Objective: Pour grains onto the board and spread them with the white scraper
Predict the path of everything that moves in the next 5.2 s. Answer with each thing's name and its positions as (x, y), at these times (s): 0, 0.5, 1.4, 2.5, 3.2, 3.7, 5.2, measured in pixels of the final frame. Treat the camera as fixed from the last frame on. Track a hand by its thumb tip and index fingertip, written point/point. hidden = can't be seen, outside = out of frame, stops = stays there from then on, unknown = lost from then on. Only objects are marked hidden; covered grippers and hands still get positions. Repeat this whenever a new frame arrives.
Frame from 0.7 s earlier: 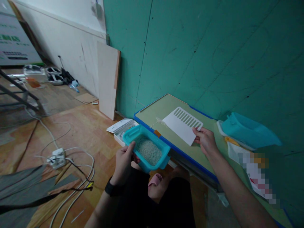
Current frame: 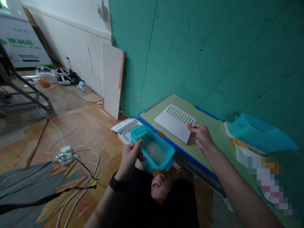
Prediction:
teal plastic container of rice: (153, 149) (153, 150) (147, 147) (159, 153) (151, 149) (146, 144) (153, 146)
white slotted scraper: (175, 122) (171, 125) (188, 118) (182, 132) (195, 126) (177, 123) (169, 121)
left hand: (143, 139)/(142, 154) (144, 141)/(143, 155) (137, 139)/(134, 152) (148, 144)/(148, 160) (139, 144)/(140, 158) (136, 137)/(134, 150) (144, 139)/(142, 152)
right hand: (184, 125)/(186, 127) (180, 127)/(182, 129) (195, 121)/(197, 122) (193, 136)/(194, 138) (203, 130)/(206, 132) (186, 127)/(187, 128) (177, 122)/(180, 124)

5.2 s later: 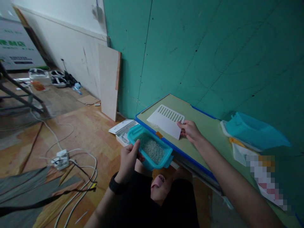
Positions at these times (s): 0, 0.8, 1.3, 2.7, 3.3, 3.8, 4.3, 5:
teal plastic container of rice: (151, 148) (151, 148) (150, 148) (171, 159) (185, 138) (191, 128) (188, 129) (213, 128)
white slotted scraper: (166, 121) (170, 126) (165, 127) (220, 149) (264, 172) (246, 169) (224, 154) (223, 153)
left hand: (141, 140)/(140, 154) (141, 140)/(141, 155) (141, 140)/(139, 154) (158, 159)/(154, 187) unknown
right hand: (174, 122)/(177, 124) (178, 128)/(179, 130) (175, 129)/(176, 132) (235, 160)/(230, 155) (294, 187)/(284, 180) (280, 172)/(270, 166) (241, 151)/(238, 146) (256, 145)/(251, 130)

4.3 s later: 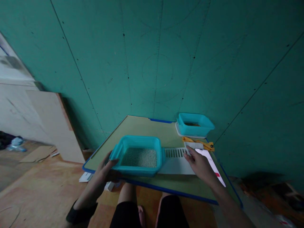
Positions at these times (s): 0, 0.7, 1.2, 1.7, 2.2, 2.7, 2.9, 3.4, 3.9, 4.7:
teal plastic container of rice: (137, 156) (149, 152) (205, 109) (202, 114) stops
white slotted scraper: (177, 161) (175, 161) (174, 160) (174, 160) (174, 160) (174, 160) (174, 160) (174, 160) (172, 158) (197, 132)
left hand: (119, 158)/(116, 150) (131, 158)/(123, 147) (197, 110)/(189, 109) (191, 114)/(187, 114) (182, 123)/(180, 121) (182, 133)/(181, 130) (181, 133)/(180, 129) (167, 161)/(165, 144) (160, 170)/(161, 145) (184, 151)/(185, 144)
right hand: (184, 154)/(184, 147) (174, 158)/(175, 140) (219, 108)/(221, 103) unknown

